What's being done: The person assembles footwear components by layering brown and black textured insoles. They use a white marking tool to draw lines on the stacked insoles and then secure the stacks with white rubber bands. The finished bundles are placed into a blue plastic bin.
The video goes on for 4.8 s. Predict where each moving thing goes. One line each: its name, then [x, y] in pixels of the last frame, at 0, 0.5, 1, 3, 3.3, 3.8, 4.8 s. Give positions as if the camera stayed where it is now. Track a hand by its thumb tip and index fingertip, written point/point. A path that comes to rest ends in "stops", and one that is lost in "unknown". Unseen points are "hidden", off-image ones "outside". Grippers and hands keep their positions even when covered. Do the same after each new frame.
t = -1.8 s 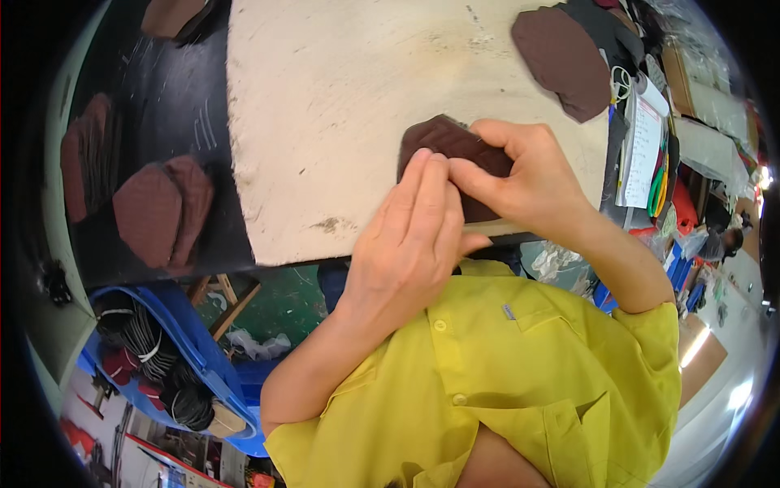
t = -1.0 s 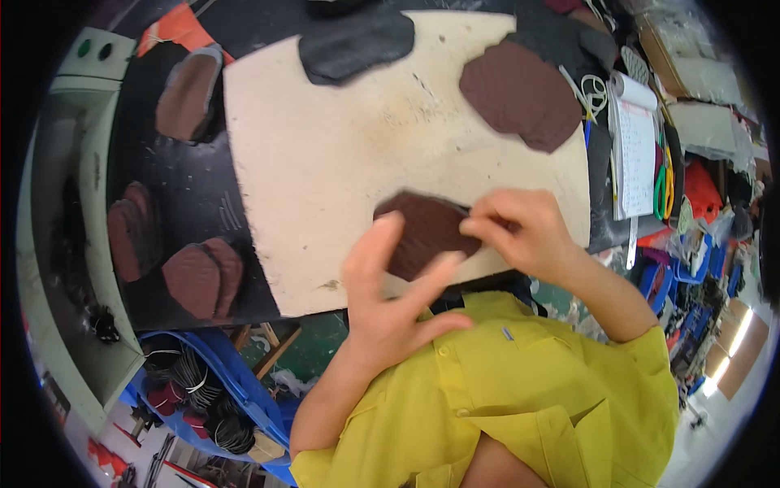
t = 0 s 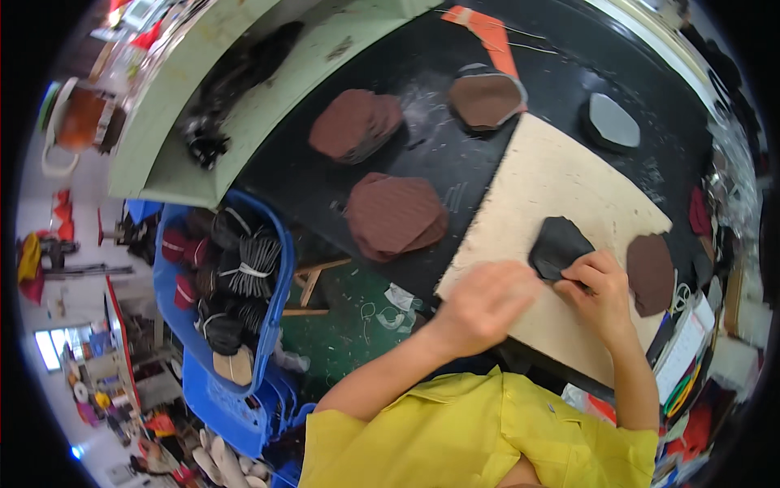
brown quilted insole piece: [651, 273] [651, 273] [651, 273] [555, 318] [556, 317] [556, 314] [546, 315]
black insole piece: [562, 249] [567, 251] [559, 269] [549, 285] [549, 285] hidden hidden
black insole piece: hidden [600, 239] [606, 181] hidden hidden hidden [600, 192]
left hand: [518, 301]/[529, 283] [560, 330]/[566, 278] [540, 351]/[552, 297] [511, 354]/[518, 346] [513, 364]/[522, 346] [535, 373]/[532, 327] [538, 374]/[566, 327]
right hand: [571, 279]/[573, 273] [615, 241]/[612, 246] [603, 226]/[609, 199] [555, 312]/[556, 307] [554, 312]/[557, 307] [561, 304]/[569, 302] [573, 322]/[581, 321]

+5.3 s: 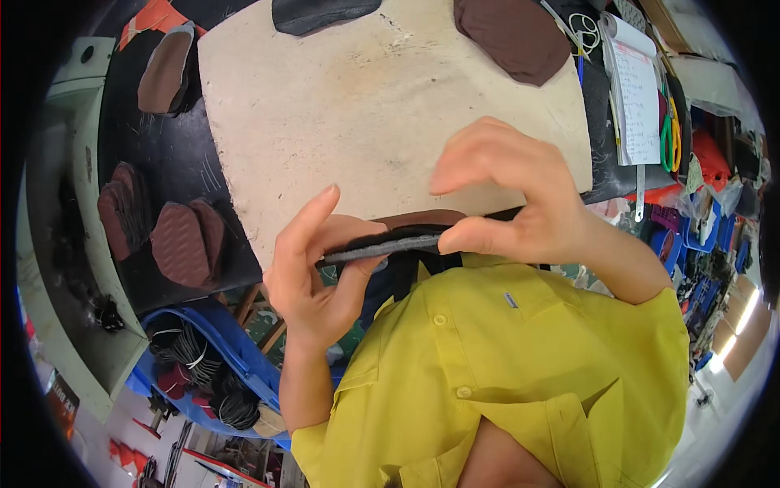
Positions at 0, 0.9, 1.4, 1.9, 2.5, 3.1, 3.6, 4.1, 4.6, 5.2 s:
brown quilted insole piece: [402, 227] [398, 248] [384, 259] [184, 250] stops
brown quilted insole piece: [514, 35] [514, 35] [514, 35] [507, 29] [519, 48] [406, 167] [411, 162] [395, 161] [403, 169] [405, 238]
black insole piece: [390, 248] [390, 286] [363, 267] hidden hidden hidden hidden hidden hidden hidden
black insole piece: hidden [395, 153] [395, 153] [395, 153] [396, 164] [341, 153] [341, 153] [384, 124] hidden hidden
left hand: [373, 241]/[325, 181] [346, 283]/[351, 281] [343, 281]/[334, 268] [259, 240]/[228, 230] [432, 245]/[395, 197] [393, 246]/[391, 227] [419, 244]/[399, 220] [404, 198]/[380, 166] [465, 238]/[433, 165] [372, 258]/[383, 240]
right hand: [441, 234]/[445, 200] [395, 265]/[364, 222] [392, 236]/[382, 215] [509, 34]/outside [559, 42]/[540, 11] [402, 156]/[409, 150] [400, 157]/[413, 143] [412, 164]/[411, 142] [438, 142]/[450, 141] [433, 232]/[409, 220]

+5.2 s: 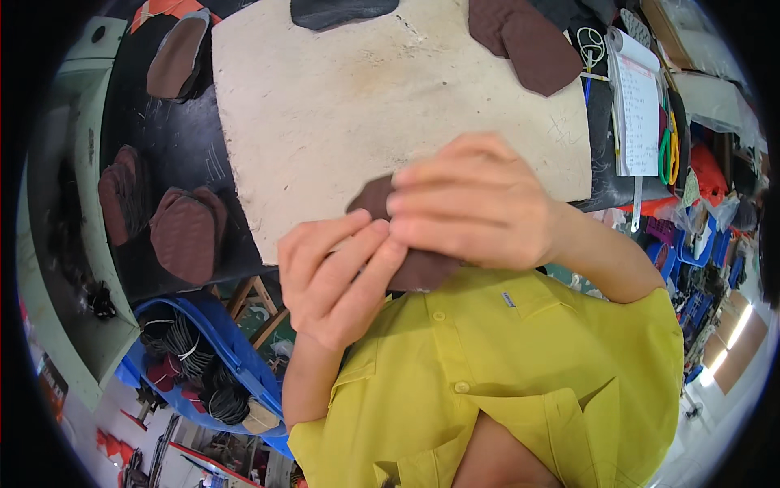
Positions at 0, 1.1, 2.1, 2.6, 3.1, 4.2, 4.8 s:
brown quilted insole piece: [408, 234] [179, 234] stops
brown quilted insole piece: [542, 54] [538, 53] [409, 172] [408, 173] [401, 172] [413, 227] [377, 241]
black insole piece: [344, 11] [393, 174] [357, 165] [357, 165] [397, 136] [404, 254] [374, 268]
left hand: [376, 251]/[391, 233] [449, 265]/[417, 166] [388, 248]/[387, 233] [407, 250]/[391, 227] [375, 216]/[373, 183] [364, 239]/[339, 176] [345, 272]/[349, 258]
right hand: [439, 228]/[417, 214] [552, 61]/[549, 23] [396, 166]/[402, 162] [398, 172]/[412, 161] [415, 176]/[420, 158] [453, 236]/[449, 206] [415, 222]/[408, 154]

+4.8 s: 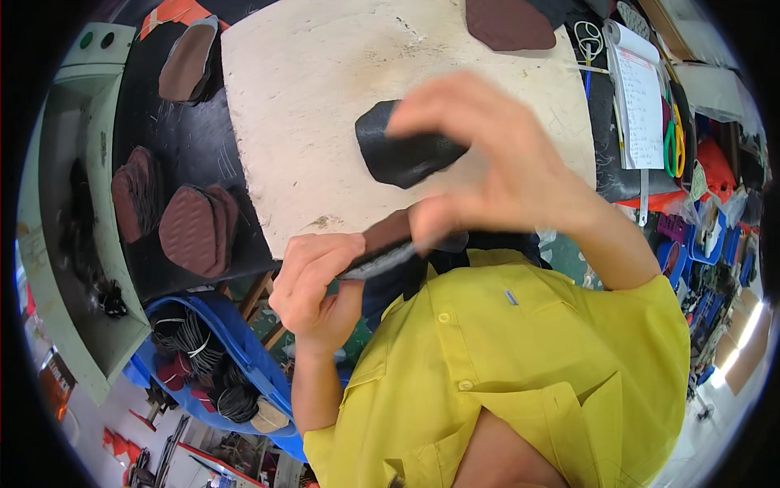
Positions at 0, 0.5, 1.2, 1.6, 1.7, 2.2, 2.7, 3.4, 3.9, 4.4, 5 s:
brown quilted insole piece: [384, 235] [308, 255] [193, 234] [193, 234] [193, 234] [193, 234] [193, 234] [193, 234] [193, 234] hidden hidden
brown quilted insole piece: [508, 23] [508, 23] [518, 56] [436, 160] [436, 159] [440, 160] [425, 154] [424, 164] [420, 228] [205, 222] hidden
black insole piece: [408, 144] [408, 144] [423, 153] [384, 146] [384, 146] [384, 146] [401, 117] [407, 178] [414, 243] hidden hidden
stack of brown and black insoles: [199, 231] [199, 231] [199, 231] [199, 231] [199, 231] [199, 231] [199, 231] [199, 231] [199, 231] [211, 224] [294, 201]
left hand: [352, 265]/[354, 250] [275, 277]/[235, 265] [452, 232]/[405, 176] [437, 239]/[407, 214] [429, 237]/[409, 215] [419, 232]/[415, 220] [412, 195]/[410, 171] [471, 244]/[465, 175] [366, 251]/[363, 233] [211, 237]/[175, 218] [216, 242]/[110, 228]
right hand: [418, 212]/[410, 146] [449, 141]/[450, 129] [526, 55]/[509, 28] [423, 155]/[424, 147] [423, 154]/[426, 148] [420, 154]/[431, 144] [421, 154]/[430, 137] [456, 145]/[471, 136] [437, 227]/[432, 205] [445, 158]/[449, 151] [564, 172]/[576, 156]

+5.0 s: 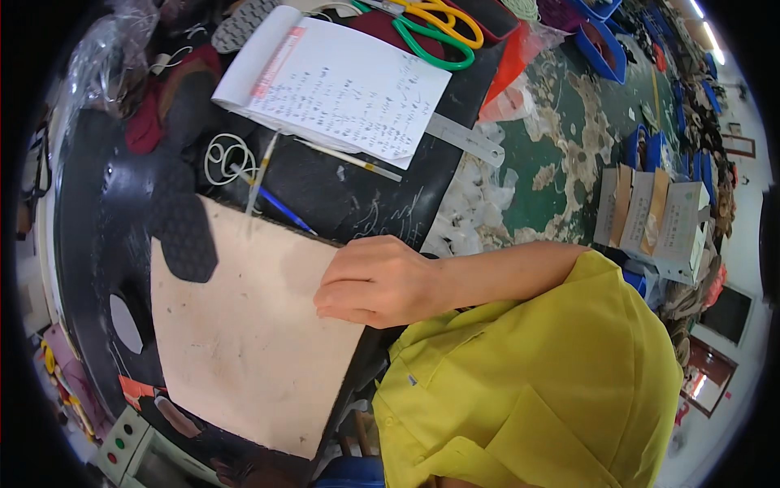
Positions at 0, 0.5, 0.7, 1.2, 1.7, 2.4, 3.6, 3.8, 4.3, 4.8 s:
stack of brown and black insoles: [280, 444] [287, 416] [297, 415] [283, 419] [262, 430] [296, 419] [291, 405] [292, 406] [293, 399] [291, 378]
left hand: [278, 485]/outside [338, 411]/[219, 442] [348, 422]/[222, 445] [301, 411]/[244, 427] [298, 423]/[200, 458] [298, 401]/[260, 394] [292, 425]/[264, 393] [291, 429]/[267, 393] [288, 432]/[276, 383] [281, 423]/[286, 373]
right hand: [330, 329]/[322, 305] [326, 407]/[254, 393] [321, 410]/[252, 389] [311, 406]/[245, 377] [306, 426]/[242, 393] [319, 402]/[288, 378] [325, 407]/[301, 368] [323, 405]/[302, 370] [326, 403]/[297, 365] [316, 398]/[294, 356]

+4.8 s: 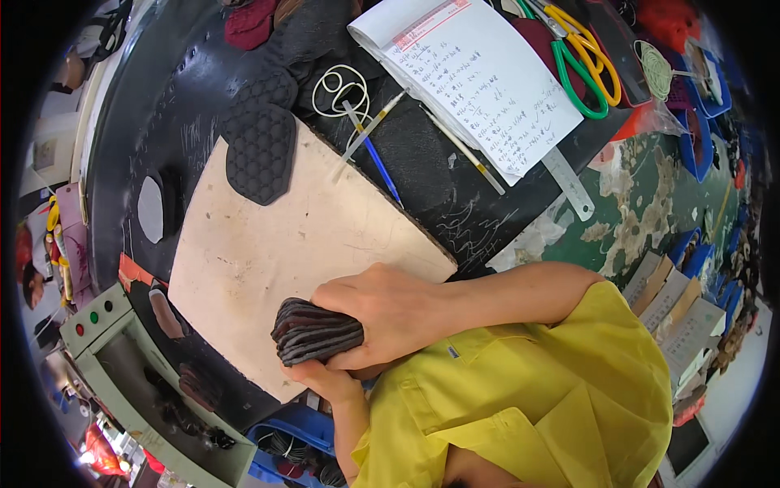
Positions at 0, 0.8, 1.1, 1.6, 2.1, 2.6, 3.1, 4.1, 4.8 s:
stack of brown and black insoles: [317, 332] [332, 311] [340, 318] [300, 300] [287, 299] [284, 297] [265, 306] [251, 314] [252, 310]
white marking pen: [368, 132] [368, 132] [368, 132] [368, 132] [362, 137] [458, 115] [517, 256] [561, 259] [560, 254]
left hand: [287, 371]/[306, 319] [358, 331]/[298, 288] [360, 321]/[316, 330] [324, 306]/[273, 297] [323, 303]/[274, 297] [316, 302]/[275, 299] [284, 312]/[264, 304] [267, 318]/[254, 312] [265, 316]/[254, 312]
right hand: [336, 362]/[331, 314] [339, 335]/[326, 278] [368, 324]/[308, 263] [362, 274]/[335, 221] [408, 123]/[400, 115] [411, 133]/[426, 126] [506, 245]/[495, 242] [547, 240]/[542, 240] [546, 244]/[546, 228]

